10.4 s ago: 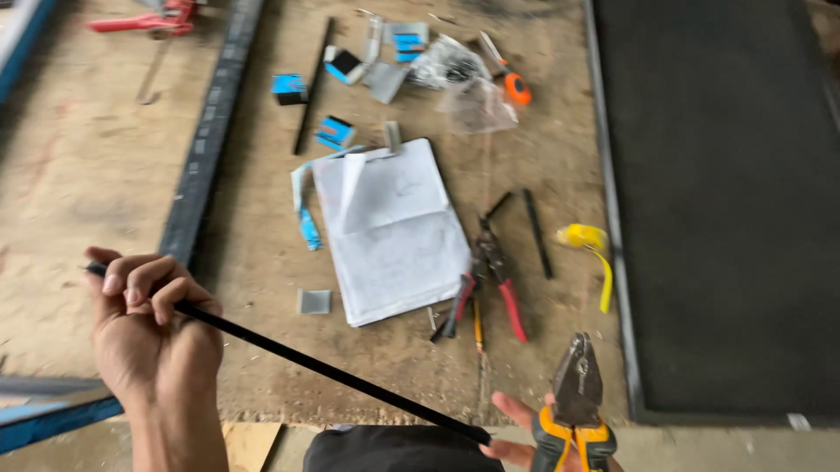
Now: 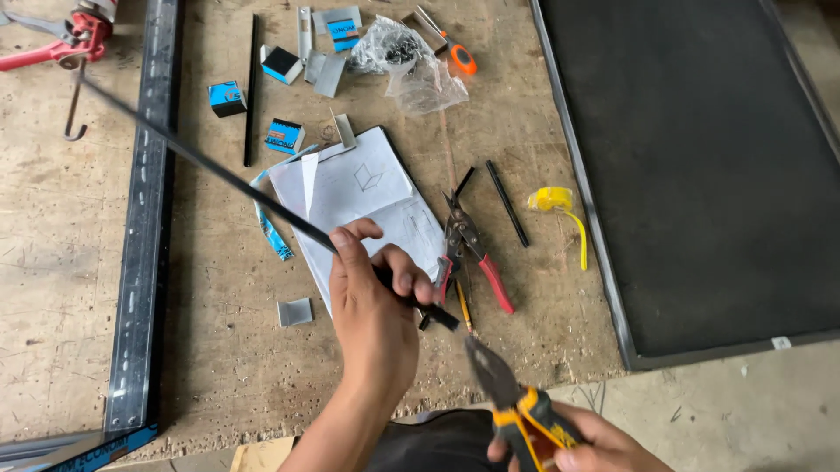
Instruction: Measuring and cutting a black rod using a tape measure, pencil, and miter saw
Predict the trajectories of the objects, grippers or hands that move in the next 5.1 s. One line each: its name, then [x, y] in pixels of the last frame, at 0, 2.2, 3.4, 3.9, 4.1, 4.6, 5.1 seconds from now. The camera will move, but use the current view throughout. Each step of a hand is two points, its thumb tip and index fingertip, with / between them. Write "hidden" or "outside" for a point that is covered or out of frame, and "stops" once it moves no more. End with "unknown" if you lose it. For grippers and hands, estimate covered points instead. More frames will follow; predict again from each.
long thin black rod: [269, 203] outside outside outside outside outside outside
left hand: [339, 234]/[383, 238] outside outside outside outside outside outside

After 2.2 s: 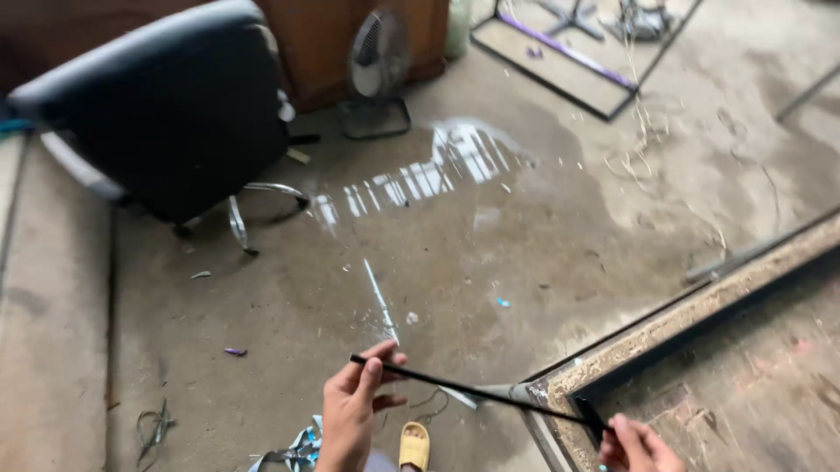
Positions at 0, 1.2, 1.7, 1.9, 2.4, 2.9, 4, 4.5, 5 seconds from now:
long thin black rod: [479, 393] [714, 187] outside outside outside outside outside outside outside
left hand: [378, 369]/[394, 353] [717, 111]/[710, 116] outside outside outside outside outside outside outside

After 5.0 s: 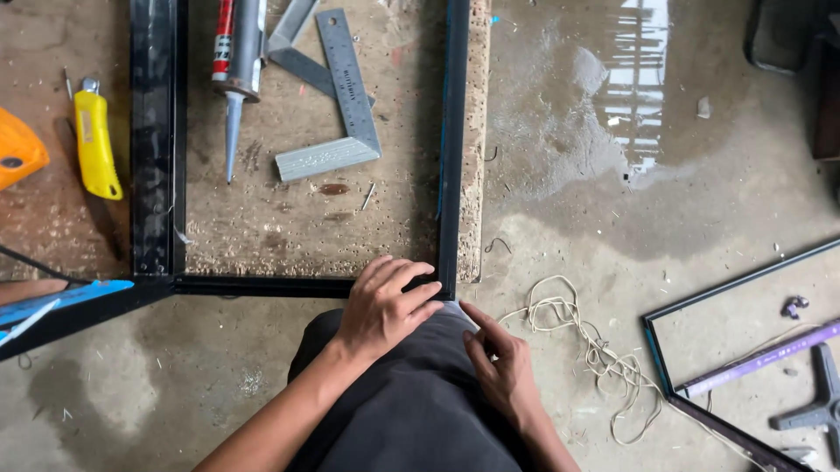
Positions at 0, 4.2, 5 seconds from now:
long thin black rod: [308, 286] outside outside
left hand: [440, 301]/[435, 286] outside outside
right hand: [467, 336]/[460, 304] outside outside

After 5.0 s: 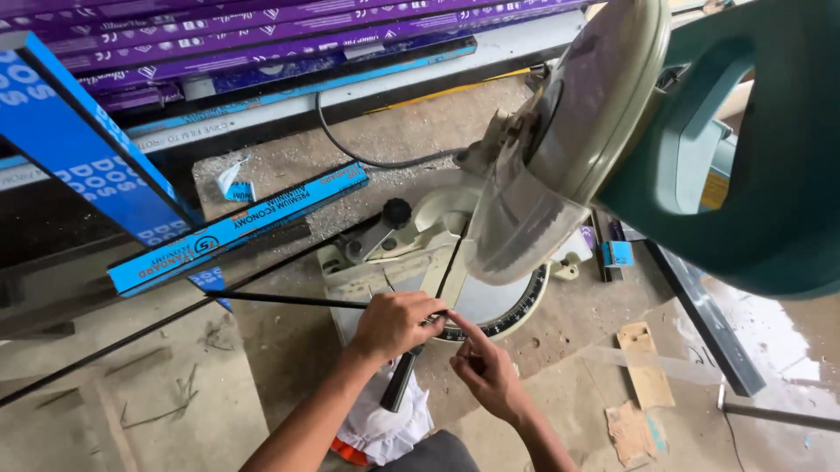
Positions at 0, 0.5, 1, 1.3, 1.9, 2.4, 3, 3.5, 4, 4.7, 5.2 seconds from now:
long thin black rod: [323, 303] [328, 295] [328, 295] [325, 310] [325, 323] [337, 312] stops
left hand: [443, 317]/[443, 310] [444, 294]/[443, 286] [445, 290]/[443, 285] [450, 299]/[450, 292] [450, 310]/[451, 301] [448, 291]/[452, 285] [448, 275]/[450, 270] stops
right hand: [454, 360]/[450, 312] [463, 327]/[450, 287] [465, 324]/[450, 286] [471, 333]/[460, 296] [473, 344]/[461, 304] [467, 324]/[465, 318] [460, 287]/[479, 300] [451, 293]/[458, 289] [449, 286]/[458, 289] [448, 285]/[457, 293] [456, 284]/[472, 300]

